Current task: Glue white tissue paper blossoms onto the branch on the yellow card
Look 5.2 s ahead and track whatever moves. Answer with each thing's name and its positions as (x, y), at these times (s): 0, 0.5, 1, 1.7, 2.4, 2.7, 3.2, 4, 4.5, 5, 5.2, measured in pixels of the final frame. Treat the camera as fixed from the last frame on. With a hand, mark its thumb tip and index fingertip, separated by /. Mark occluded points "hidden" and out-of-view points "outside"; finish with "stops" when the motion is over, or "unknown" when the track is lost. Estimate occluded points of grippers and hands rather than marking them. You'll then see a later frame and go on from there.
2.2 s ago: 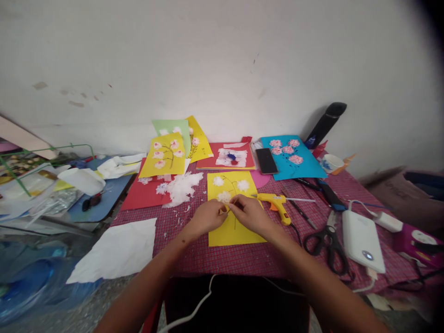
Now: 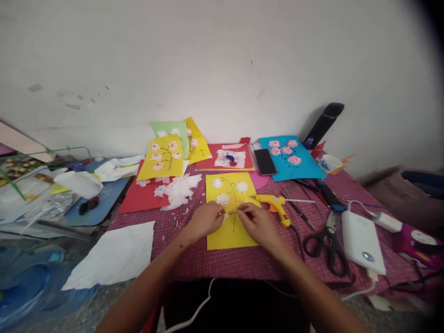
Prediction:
thin wooden-handled craft tool: (239, 211) (239, 210) (240, 210) (241, 243) (248, 237) (250, 237) (253, 240) (251, 250) (250, 237) (251, 237) (254, 238)
small white tissue piece: hidden hidden hidden (163, 200) (187, 220) (217, 239) (223, 249) (222, 243) (223, 244) (223, 244) (221, 240)
left hand: (223, 215)/(224, 217) (223, 214)/(222, 216) (216, 213)/(222, 213) (165, 205)/(164, 202) (184, 219)/(183, 224) (214, 238)/(220, 235) (219, 245)/(222, 252) (215, 241)/(219, 245) (218, 243)/(222, 247) (217, 239)/(221, 241) (217, 237)/(220, 237)
right hand: (240, 212)/(237, 212) (239, 210)/(238, 211) (239, 209)/(238, 210) (239, 245)/(236, 247) (245, 235)/(243, 238) (249, 236)/(249, 238) (246, 238)/(244, 239) (237, 246)/(237, 243) (244, 238)/(241, 235) stops

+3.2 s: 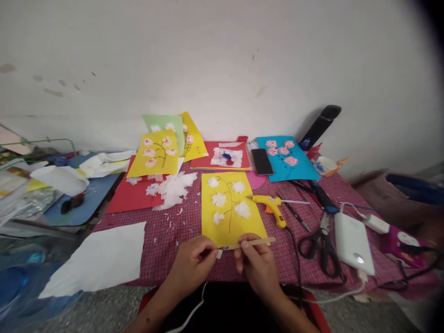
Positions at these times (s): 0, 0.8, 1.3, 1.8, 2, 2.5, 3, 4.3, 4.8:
thin wooden-handled craft tool: (250, 243) (247, 254) (247, 241) (247, 240) (251, 242) (248, 244) (247, 243) (236, 231) (229, 208)
small white tissue piece: (219, 253) (218, 247) (218, 248) (218, 247) (216, 243) (217, 243) (218, 248) (224, 238) (223, 219)
left hand: (215, 249)/(218, 256) (211, 245)/(215, 249) (213, 247)/(217, 251) (212, 243)/(217, 245) (212, 240)/(215, 240) (213, 241)/(217, 238) (215, 248)/(221, 240) (223, 242)/(230, 237) (222, 223)/(225, 222)
right hand: (242, 242)/(240, 242) (233, 250)/(233, 246) (240, 242)/(237, 238) (242, 241)/(240, 237) (243, 242)/(240, 238) (238, 243)/(234, 240) (239, 242)/(236, 241) (232, 230)/(230, 236) (226, 211)/(227, 218)

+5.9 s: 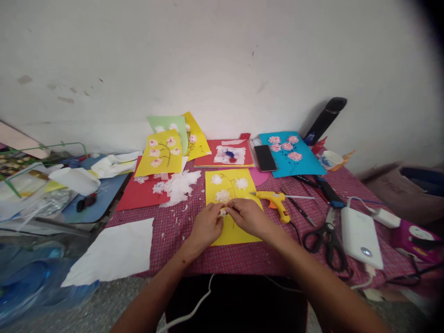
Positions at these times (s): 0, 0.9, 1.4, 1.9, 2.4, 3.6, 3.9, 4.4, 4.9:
thin wooden-handled craft tool: (231, 206) (230, 209) (233, 209) (243, 211) (247, 234) (238, 233) (238, 234) (245, 244) (243, 240)
small white tissue piece: hidden hidden hidden hidden hidden (212, 226) (212, 226) (219, 243) (225, 247)
left hand: (219, 217)/(226, 208) (221, 218)/(224, 215) (220, 217)/(224, 213) (211, 227)/(217, 224) (177, 203)/(182, 197) (210, 222)/(210, 225) (209, 221)/(211, 222) (217, 246)/(222, 244) (224, 250)/(227, 251)
right hand: (227, 208)/(227, 213) (230, 208)/(226, 212) (233, 209)/(230, 213) (245, 210)/(242, 217) (251, 230)/(247, 236) (236, 235)/(229, 233) (236, 235)/(230, 232) (242, 246)/(236, 250) (242, 243)/(240, 245)

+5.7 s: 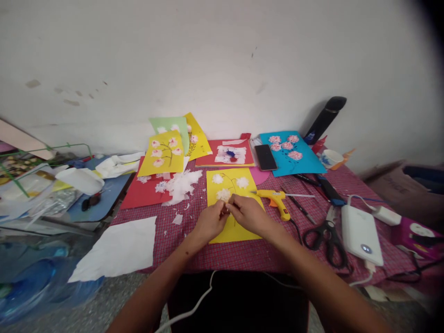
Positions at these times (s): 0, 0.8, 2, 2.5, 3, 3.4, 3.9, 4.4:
left hand: (226, 212)/(226, 212) (226, 212)/(225, 212) (219, 219)/(221, 211) (221, 219)/(222, 211) (222, 218)/(222, 212) (221, 217)/(222, 211) (225, 212)/(222, 209) (225, 211)/(223, 208)

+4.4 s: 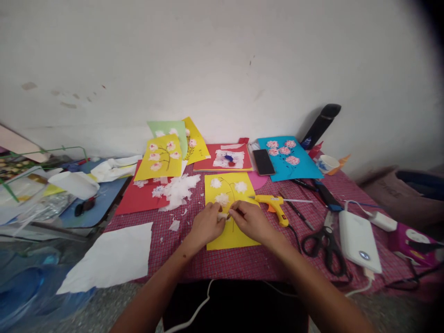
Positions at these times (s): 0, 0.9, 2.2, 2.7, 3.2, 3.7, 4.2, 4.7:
thin wooden-handled craft tool: (231, 213) (231, 213) hidden (235, 211) (246, 211) (263, 231) (260, 230) (256, 233)
small white tissue piece: (223, 216) (224, 216) hidden (226, 218) (225, 219) (222, 220) (227, 237) (230, 242)
left hand: (223, 217)/(221, 214) (218, 219)/(221, 217) (225, 217)/(222, 221) (223, 218)/(222, 221) (220, 219)/(220, 223) (217, 224)/(215, 225) (223, 236)/(228, 232) (228, 240)/(232, 244)
right hand: (232, 211)/(230, 215) (231, 211)/(229, 215) (229, 214)/(228, 217) (235, 209)/(234, 213) (245, 209)/(245, 213) (264, 227)/(261, 231) (259, 227)/(258, 229) (256, 231)/(254, 230)

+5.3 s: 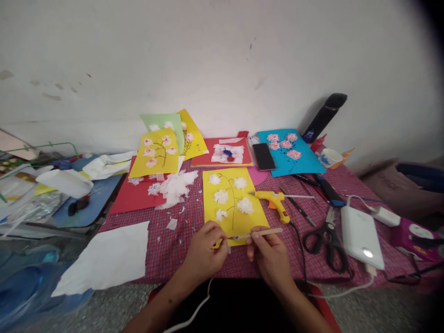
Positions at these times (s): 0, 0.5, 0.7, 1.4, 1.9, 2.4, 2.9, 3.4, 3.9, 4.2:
thin wooden-handled craft tool: (255, 234) (245, 262) (228, 251) (229, 247) (228, 254) (231, 259) (228, 252) (226, 255) stops
black-handled scissors: (327, 238) (327, 238) (327, 238) (334, 246) (362, 286) (259, 250) (248, 258) (271, 251) (268, 246) (259, 257)
small white tissue piece: (229, 246) (227, 225) (223, 220) (240, 229) (241, 230) (238, 230) (235, 232) (232, 229) stops
left hand: (223, 239)/(227, 244) (232, 229)/(232, 232) (231, 226)/(230, 231) (238, 236)/(242, 227) (241, 235)/(243, 224) (244, 235)/(244, 227) (239, 237)/(241, 228) (236, 231)/(237, 221) (234, 232)/(235, 224) (232, 233)/(230, 223)
right hand: (255, 234)/(253, 231) (261, 263)/(253, 246) (327, 248)/(328, 246) (326, 257)/(333, 252) (379, 298)/(350, 277) (260, 275)/(251, 248) (239, 271)/(237, 243) (260, 264)/(261, 243) (261, 269)/(257, 246) (258, 275)/(254, 247)

